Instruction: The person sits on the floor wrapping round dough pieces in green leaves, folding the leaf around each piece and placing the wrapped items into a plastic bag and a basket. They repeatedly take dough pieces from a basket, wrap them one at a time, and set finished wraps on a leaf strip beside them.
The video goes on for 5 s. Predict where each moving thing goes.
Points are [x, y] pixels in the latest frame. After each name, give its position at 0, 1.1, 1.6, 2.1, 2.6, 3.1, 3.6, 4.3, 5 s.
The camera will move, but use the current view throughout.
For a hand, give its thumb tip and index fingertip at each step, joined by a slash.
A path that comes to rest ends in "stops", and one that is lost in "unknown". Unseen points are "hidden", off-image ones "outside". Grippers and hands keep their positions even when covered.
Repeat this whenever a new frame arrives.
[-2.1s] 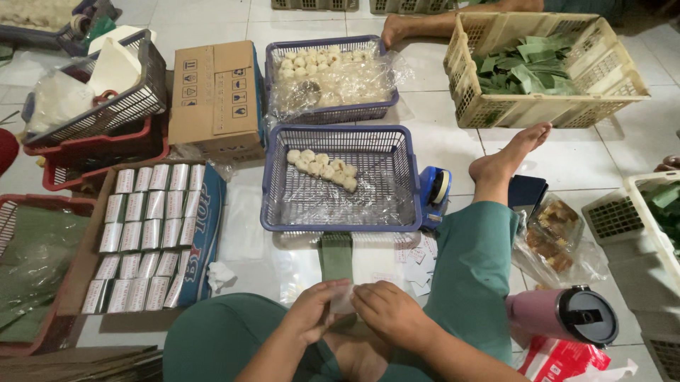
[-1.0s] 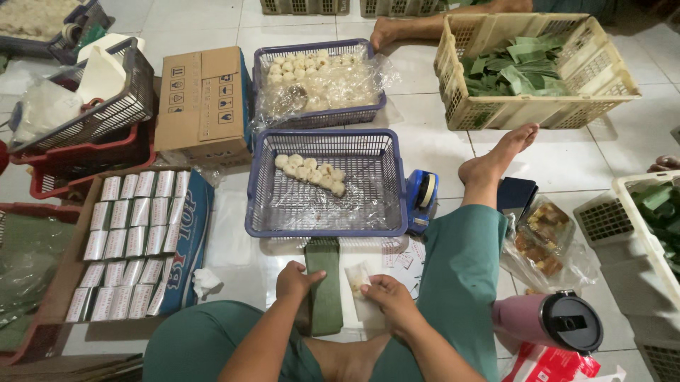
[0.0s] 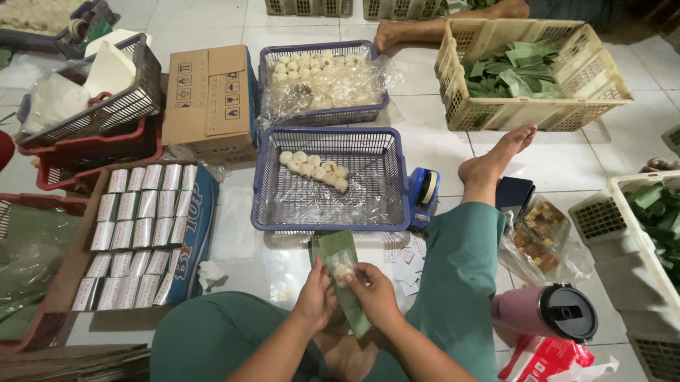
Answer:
green leaf wrapper: [345, 284] [336, 288] [341, 307] [354, 282] [357, 289] [351, 290] [352, 300] [332, 299] [337, 292]
left hand: [318, 258]/[343, 260] [332, 273]/[342, 263] [344, 293]/[360, 271] [348, 290]/[360, 273] [354, 292]/[360, 280] [349, 291]/[351, 284] [349, 296]/[352, 289] [330, 283]/[339, 276] [337, 296]/[342, 277]
right hand: [349, 278]/[352, 268] [363, 285]/[357, 264] [357, 315]/[328, 312] [358, 299]/[365, 295] [365, 290]/[368, 277] [365, 293]/[365, 292] [358, 298]/[358, 280] [351, 315]/[342, 292] [347, 295]/[345, 280]

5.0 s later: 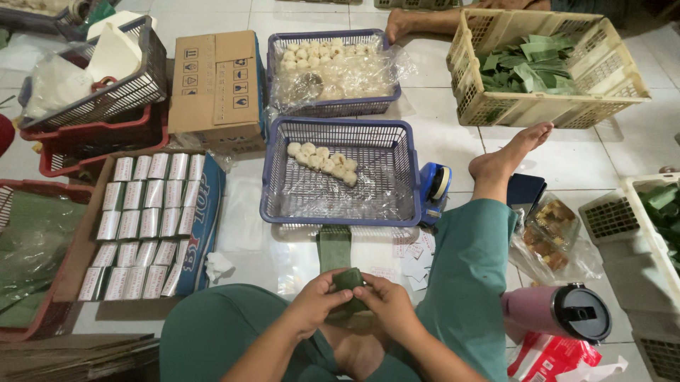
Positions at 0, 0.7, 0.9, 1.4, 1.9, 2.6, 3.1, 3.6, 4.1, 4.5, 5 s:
green leaf wrapper: [348, 289] [360, 289] [368, 280] [365, 276] [356, 279] [347, 277] [318, 264] [314, 255] [316, 253] [313, 254] [331, 264]
clear plastic film: [294, 265] [294, 265] [301, 268] [313, 251] [367, 279] [349, 273] [320, 266] [311, 260] [310, 263] [311, 268] [318, 266]
left hand: [349, 293]/[354, 273] [317, 253]/[298, 242] [311, 252]/[288, 251] [308, 255]/[313, 239] [355, 280]/[344, 269] [348, 283]/[347, 272] [326, 264]/[315, 249] [317, 254]/[303, 240] [317, 253]/[303, 237] [315, 251]/[301, 236] [330, 265]/[318, 241]
right hand: [358, 292]/[355, 276] [366, 288]/[362, 281] [373, 281]/[371, 273] [372, 275]/[368, 272] [363, 282]/[360, 274] [355, 283]/[352, 277] [382, 262]/[384, 252] [380, 275]/[390, 258] [364, 284]/[369, 284] [382, 279]/[389, 267] [369, 262]/[368, 260]

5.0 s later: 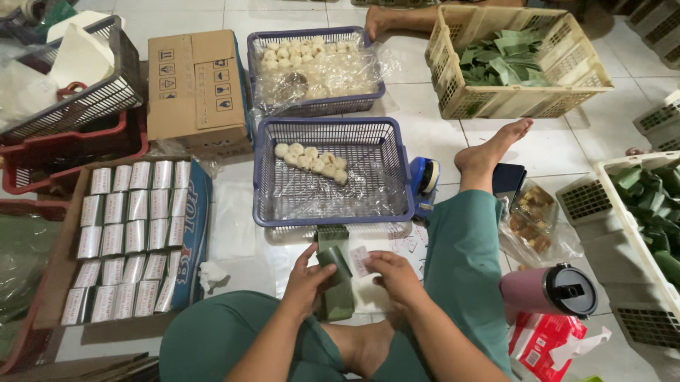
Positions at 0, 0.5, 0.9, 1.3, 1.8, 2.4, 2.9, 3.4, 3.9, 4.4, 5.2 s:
green leaf wrapper: [334, 264] [337, 266] [335, 265] [338, 271] [335, 270] [344, 280] [343, 281] [344, 285] [349, 281] [343, 280] [339, 263]
white label with red print: [360, 260] [358, 262] [344, 268] [343, 270] [339, 272] [343, 280] [342, 280] [345, 285] hidden hidden hidden
clear plastic film: [336, 267] [337, 268] [336, 266] [338, 271] [336, 271] [344, 280] [343, 281] [344, 285] [349, 281] [343, 280] [339, 263]
left hand: [334, 265]/[317, 242] [338, 270]/[320, 241] [340, 271]/[320, 240] [341, 272]/[321, 242] [341, 275]/[329, 247] [349, 277]/[344, 264] [348, 278]/[345, 262] [346, 274]/[347, 268] [350, 292]/[349, 275] [345, 285]/[340, 270] [336, 267]/[334, 256]
right hand: [371, 259]/[369, 257] [363, 265]/[364, 267] [352, 271]/[354, 268] [356, 271]/[354, 268] [352, 274]/[350, 260] [362, 272]/[365, 248] [355, 278]/[353, 270] [357, 317]/[348, 296] [360, 288]/[357, 272] [382, 246]/[381, 233] [422, 208]/[423, 211]

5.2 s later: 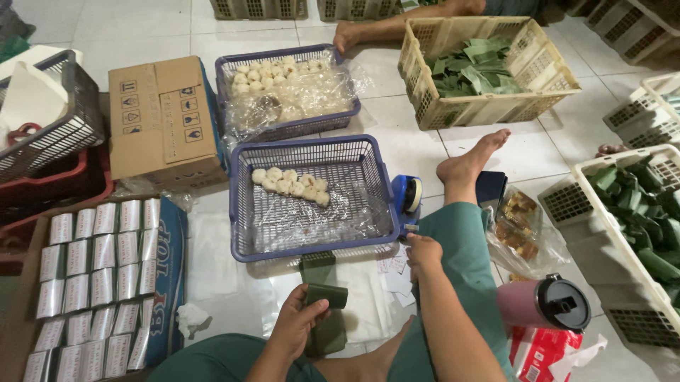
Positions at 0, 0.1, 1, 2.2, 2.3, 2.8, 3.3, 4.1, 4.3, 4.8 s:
green leaf wrapper: [326, 296] [325, 295] [336, 301] [331, 304] [329, 306] [344, 311] [339, 322] [148, 310] stops
white label with red print: hidden hidden hidden hidden hidden [344, 305] [338, 319] [152, 307] stops
clear plastic film: [326, 296] [325, 295] [335, 302] [331, 305] [329, 306] [343, 312] [339, 324] hidden hidden hidden
left hand: [323, 301]/[321, 288] [322, 300]/[320, 287] [331, 311]/[327, 296] [331, 316]/[325, 298] [331, 317]/[326, 299] [340, 336]/[332, 298] [333, 352]/[329, 307] [148, 313]/[132, 300] [137, 318]/[130, 300] [148, 301]/[131, 297]
right hand: [408, 227]/[409, 230] [409, 228]/[416, 229] [342, 308]/[346, 268] [342, 307]/[349, 278] [340, 310]/[343, 282] [353, 329]/[348, 293] [352, 344]/[347, 294] [363, 308]/[363, 277] [360, 308]/[360, 281] [361, 307]/[366, 285]

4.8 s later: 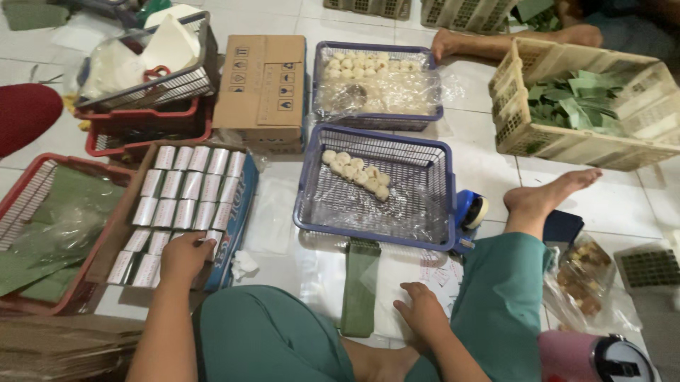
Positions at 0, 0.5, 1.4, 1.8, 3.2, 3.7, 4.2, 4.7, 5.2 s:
translucent plastic sheet: [393, 286] [393, 286] [399, 258] [387, 180] [374, 229] [378, 278] [389, 287] [403, 301] [402, 303]
round white dough piece: [381, 192] [381, 192] [381, 192] [381, 192] [375, 234] [371, 285] [380, 286] [390, 306] [389, 296]
left hand: [215, 235]/[202, 228] [382, 282]/[371, 271] [367, 256]/[370, 265] [392, 312]/[384, 311] [353, 233]/[354, 224] [359, 262]/[379, 254] [360, 266]/[385, 259] [373, 286]/[402, 284] [372, 289]/[389, 268]
right hand: [394, 302]/[404, 283] [411, 280]/[418, 285] [426, 228]/[412, 231] [379, 195]/[382, 191] [380, 228]/[367, 218] [383, 285]/[387, 260] [425, 307]/[427, 283] [413, 299]/[413, 296] [422, 369]/[421, 323]

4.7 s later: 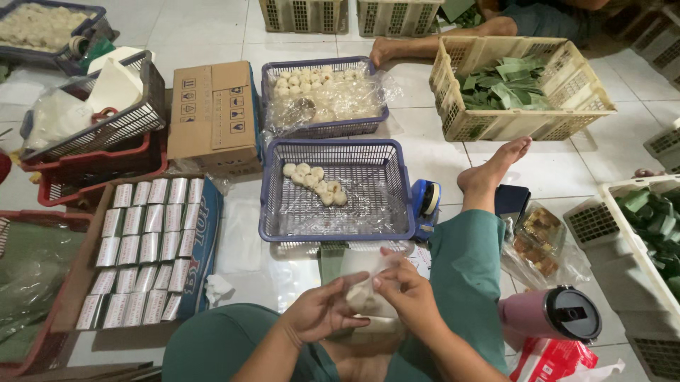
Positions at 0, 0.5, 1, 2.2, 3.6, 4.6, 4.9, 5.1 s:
translucent plastic sheet: [369, 289] [364, 288] [359, 289] [360, 290] [369, 301] [350, 298] stops
round white dough piece: [360, 297] [354, 286] [355, 299] [355, 298] [366, 303] [349, 300] stops
left hand: [338, 279]/[367, 273] [338, 283]/[352, 261] [341, 281]/[362, 278] [344, 297]/[356, 288] [368, 301]/[367, 293] [352, 298]/[354, 287] [359, 306]/[356, 292] [358, 306]/[356, 293]
right hand: [378, 285]/[377, 282] [386, 343]/[379, 302] [372, 332]/[367, 318] [377, 303]/[379, 297] [372, 291]/[371, 285] [372, 312]/[363, 292] [371, 306]/[365, 294] [369, 312]/[364, 296]

